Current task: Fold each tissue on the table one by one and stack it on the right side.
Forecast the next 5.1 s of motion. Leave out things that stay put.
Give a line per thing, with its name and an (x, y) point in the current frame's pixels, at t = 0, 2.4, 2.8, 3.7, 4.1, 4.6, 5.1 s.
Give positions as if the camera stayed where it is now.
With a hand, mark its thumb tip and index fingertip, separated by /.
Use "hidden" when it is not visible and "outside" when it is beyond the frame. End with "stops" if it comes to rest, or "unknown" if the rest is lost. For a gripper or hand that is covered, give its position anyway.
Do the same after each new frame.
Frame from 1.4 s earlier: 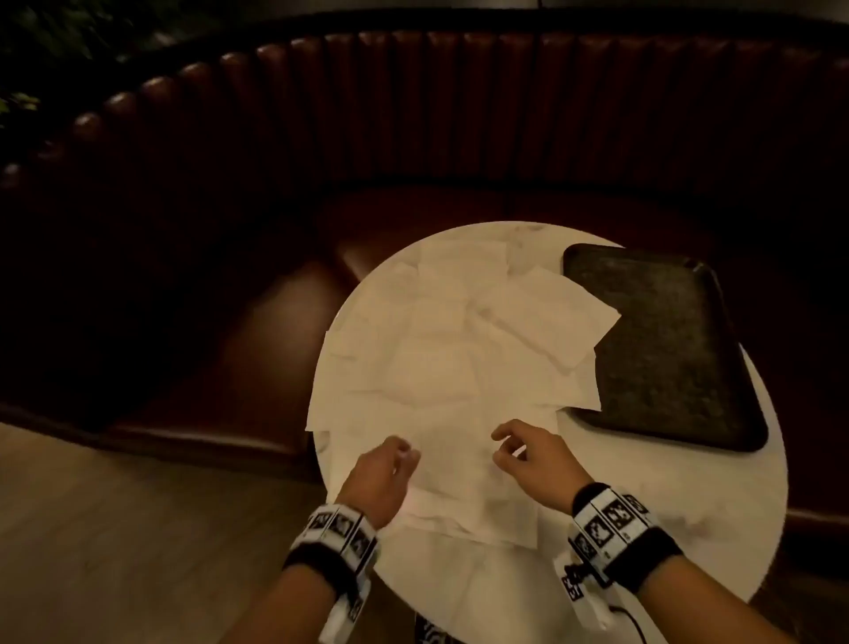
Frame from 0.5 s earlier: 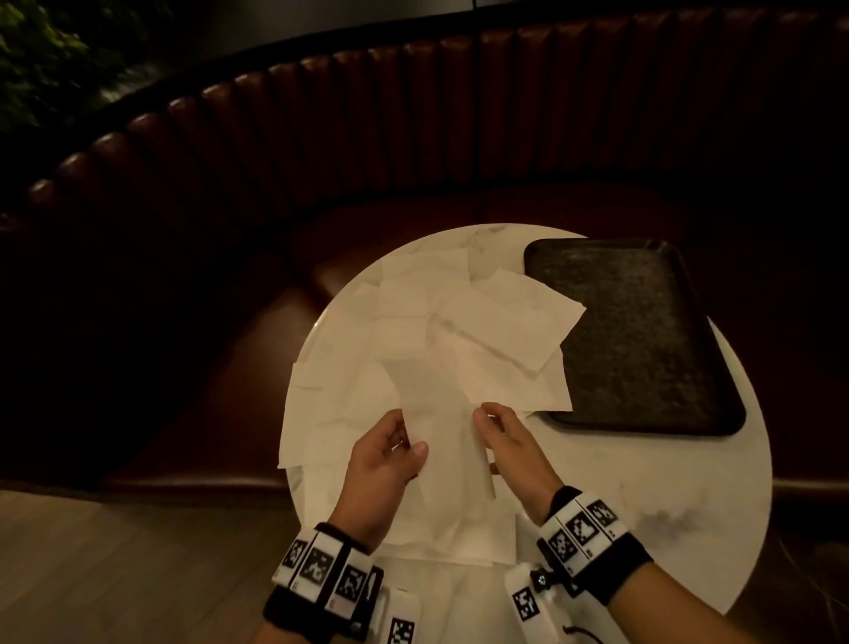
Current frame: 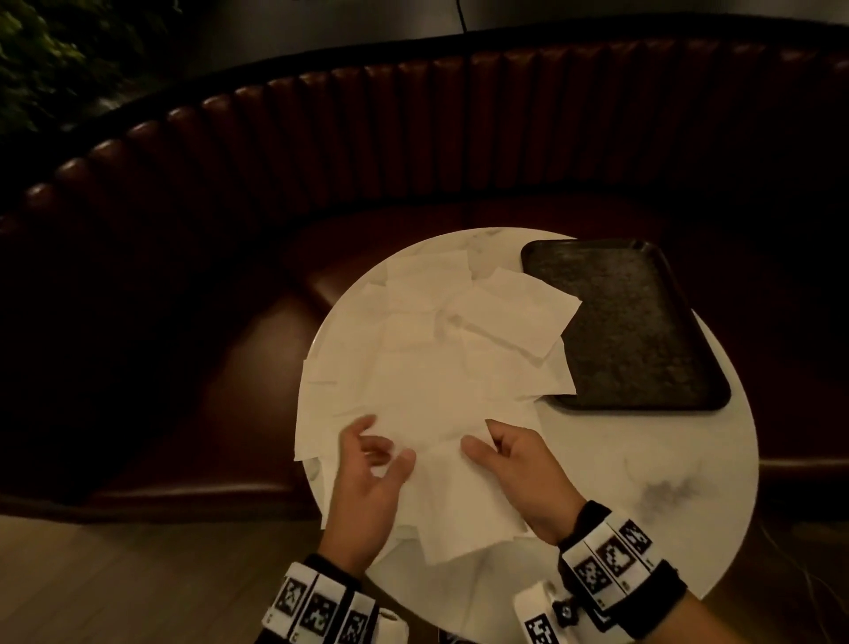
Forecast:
white paper tissue: (451, 471) (625, 535) (625, 535) (625, 535) (625, 535) (625, 535) hidden
white paper tissue: (515, 312) (538, 297) (553, 343) (550, 444) (533, 444) (454, 427) (468, 428)
left hand: (407, 452)/(381, 417) (534, 326)/(539, 324) (525, 324)/(529, 327) (467, 409)/(463, 376) (425, 396)/(435, 398) (451, 391)/(468, 387) (446, 335)/(449, 316)
right hand: (462, 441)/(453, 448) (646, 492)/(651, 474) (548, 369)/(541, 322) (634, 405)/(624, 373) (632, 417)/(620, 422) (497, 393)/(487, 352) (514, 427)/(501, 421)

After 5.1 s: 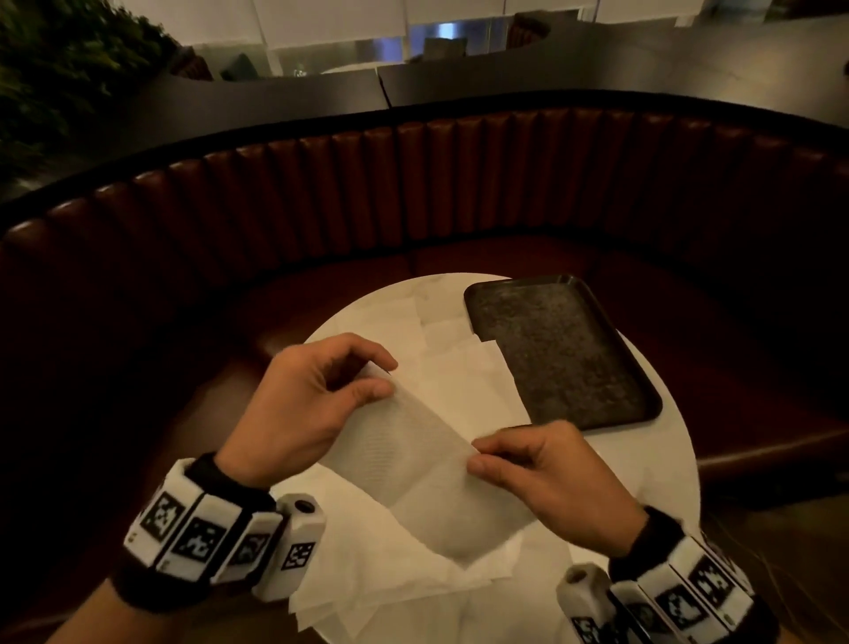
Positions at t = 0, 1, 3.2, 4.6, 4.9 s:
white paper tissue: (427, 471) (574, 549) (593, 529) stops
white paper tissue: (471, 388) (471, 388) (484, 367) (390, 484) (405, 519)
left hand: (396, 386)/(397, 368) (599, 455)/(601, 457) (467, 377)/(473, 374) (294, 489)/(304, 467) (298, 478)/(309, 481)
right hand: (471, 464)/(458, 460) (648, 565)/(654, 577) (598, 547)/(584, 472) (464, 488)/(443, 452) (475, 465)/(470, 467)

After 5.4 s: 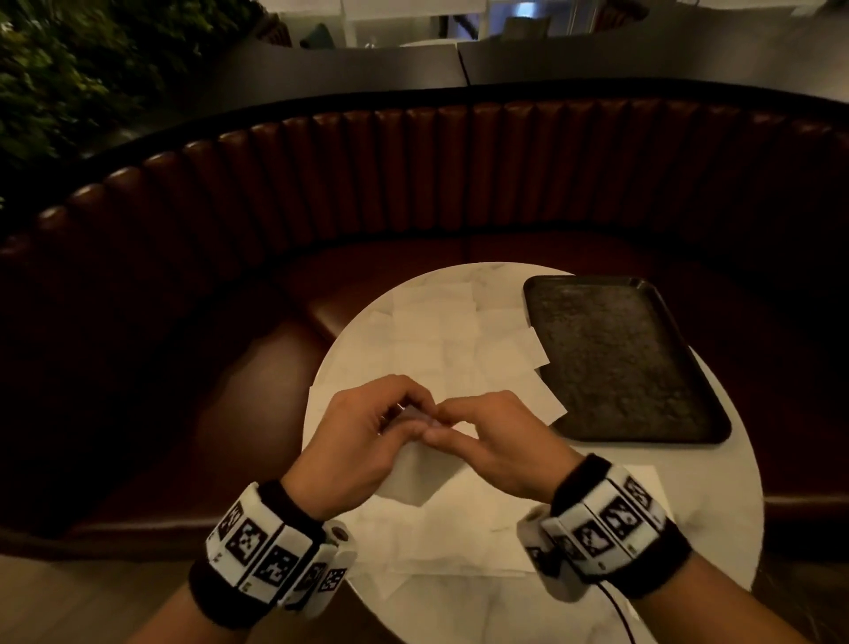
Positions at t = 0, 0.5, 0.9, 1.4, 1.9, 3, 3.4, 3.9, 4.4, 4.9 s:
white paper tissue: (424, 467) (545, 503) (691, 543) (692, 527) (653, 521) stops
white paper tissue: hidden hidden hidden hidden (464, 439) (427, 458) (407, 480) (414, 405) (434, 456) (472, 459)
left hand: (429, 424)/(435, 416) (499, 406)/(505, 399) (650, 472)/(654, 469) (647, 468)/(657, 462) (495, 479)/(490, 455) (421, 449)/(418, 446) (377, 455)/(375, 472) (402, 416)/(398, 434) (376, 444)/(389, 430) (429, 457)/(445, 461)
right hand: (422, 433)/(418, 426) (576, 532)/(565, 538) (700, 603)/(705, 614) (698, 577)/(705, 588) (663, 569)/(690, 560) (497, 507)/(499, 495) (469, 500)/(480, 490) (486, 481)/(494, 469) (466, 441)/(458, 411) (470, 457)/(465, 432)

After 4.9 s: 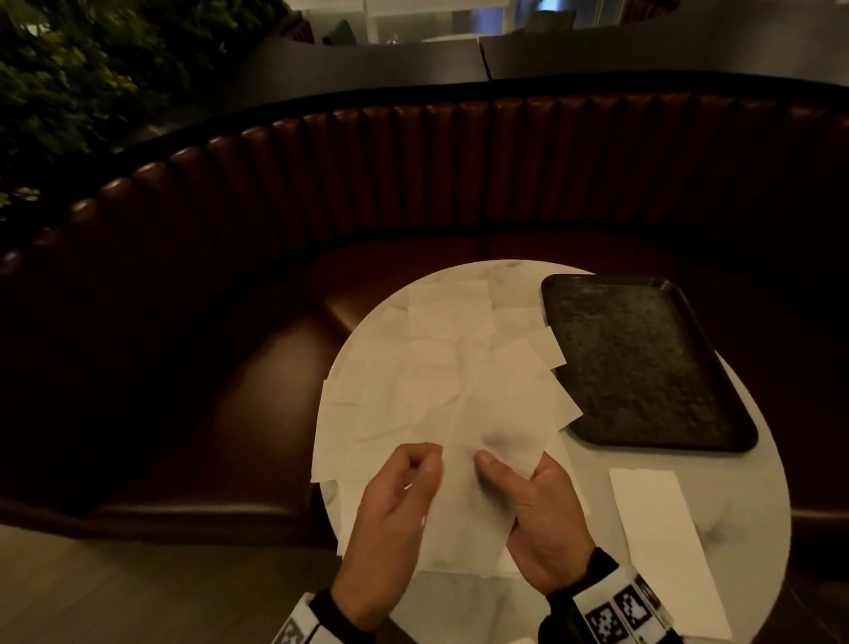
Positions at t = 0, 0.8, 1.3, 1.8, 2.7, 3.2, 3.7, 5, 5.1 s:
white paper tissue: (484, 458) (451, 502) (561, 540) (665, 561) (667, 541) stops
white paper tissue: hidden hidden hidden hidden (463, 461) (451, 472) (426, 450) (458, 476) (447, 487)
left hand: (440, 454)/(456, 459) (447, 451)/(447, 454) (526, 440)/(535, 447) (671, 474)/(686, 483) (472, 450)/(463, 432) (428, 443)/(421, 450) (376, 422)/(375, 433) (460, 471)/(468, 457) (455, 466)/(464, 460)
right hand: (482, 455)/(477, 430) (481, 471)/(484, 477) (631, 551)/(625, 557) (716, 606)/(721, 617) (680, 611)/(712, 599) (568, 594)/(570, 565) (531, 448)/(476, 457) (485, 486)/(479, 432) (448, 472)/(436, 432)

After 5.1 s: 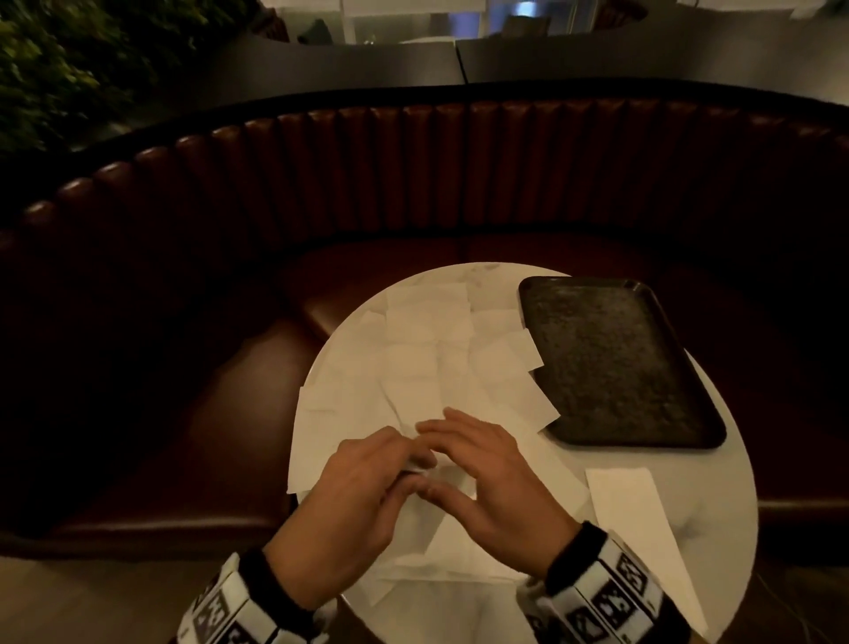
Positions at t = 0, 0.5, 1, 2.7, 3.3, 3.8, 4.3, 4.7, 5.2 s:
white paper tissue: (422, 498) (411, 489) (641, 535) (631, 526) stops
white paper tissue: hidden hidden hidden (413, 375) (370, 480) (381, 489) (387, 488) (380, 481) (446, 481)
left hand: (430, 476)/(439, 469) (402, 415)/(407, 420) (627, 453)/(624, 449) (393, 371)/(390, 372) (312, 422)/(330, 402) (352, 461)/(356, 432) (332, 467)/(327, 438) (364, 491)/(334, 458) (397, 476)/(396, 440)
right hand: (423, 482)/(411, 441) (447, 493)/(440, 494) (665, 607)/(669, 611) unknown

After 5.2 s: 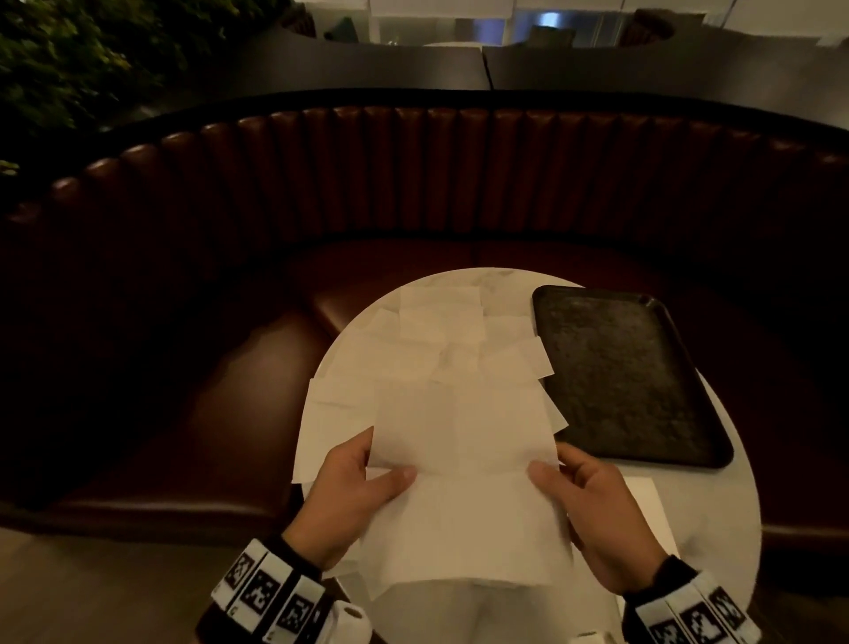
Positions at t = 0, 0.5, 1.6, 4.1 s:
white paper tissue: (462, 481) (483, 495) (478, 496) (645, 548)
left hand: (413, 473)/(413, 437) (390, 444)/(406, 451) (469, 397)/(483, 402) (407, 405)/(396, 408)
right hand: (532, 465)/(517, 446) (570, 463)/(562, 469) (545, 536)/(531, 531) (572, 470)/(576, 475)

